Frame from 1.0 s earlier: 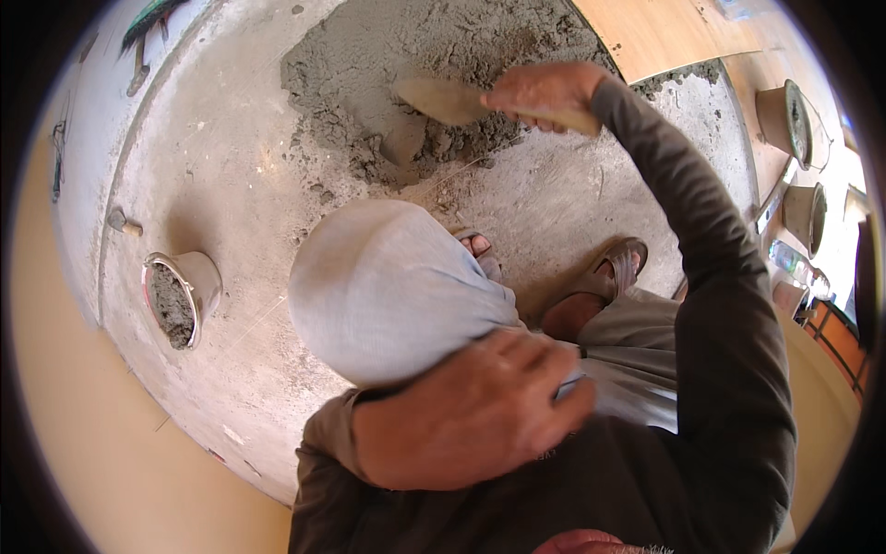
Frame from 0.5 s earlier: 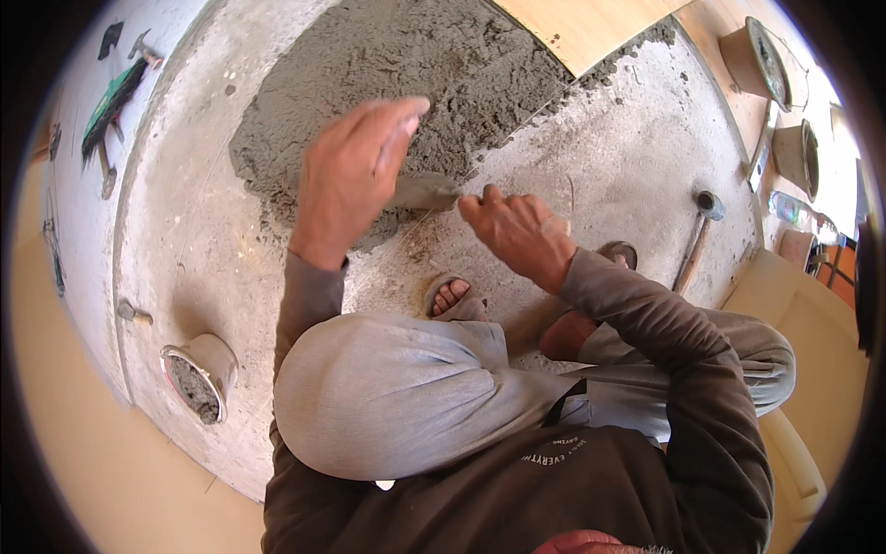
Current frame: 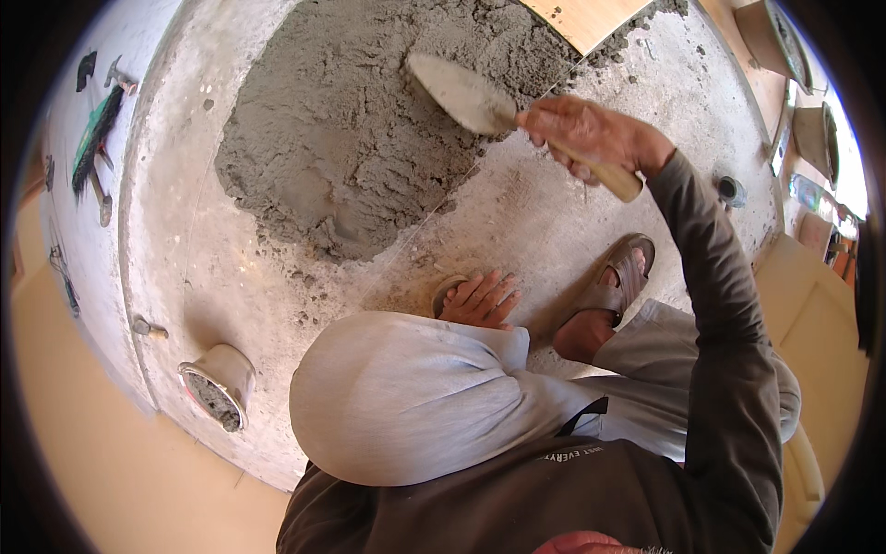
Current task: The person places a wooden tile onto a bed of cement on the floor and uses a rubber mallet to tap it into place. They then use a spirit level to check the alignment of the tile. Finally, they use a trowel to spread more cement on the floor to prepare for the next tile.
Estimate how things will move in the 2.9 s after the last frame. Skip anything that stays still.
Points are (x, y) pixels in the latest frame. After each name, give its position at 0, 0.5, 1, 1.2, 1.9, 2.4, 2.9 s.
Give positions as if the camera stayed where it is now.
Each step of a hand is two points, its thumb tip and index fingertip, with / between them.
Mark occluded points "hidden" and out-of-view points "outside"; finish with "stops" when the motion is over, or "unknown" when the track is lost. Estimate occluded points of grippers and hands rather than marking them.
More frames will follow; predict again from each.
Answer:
steel trowel with wooden handle: (496, 114) (524, 107) (489, 172) (531, 122) (489, 64) outside outside
right hand: (523, 129)/(533, 150) (575, 138)/(580, 132) (518, 193)/(525, 198) (568, 165)/(580, 158) (496, 75)/(487, 98) (490, 17)/(504, 17) outside/(460, 6)

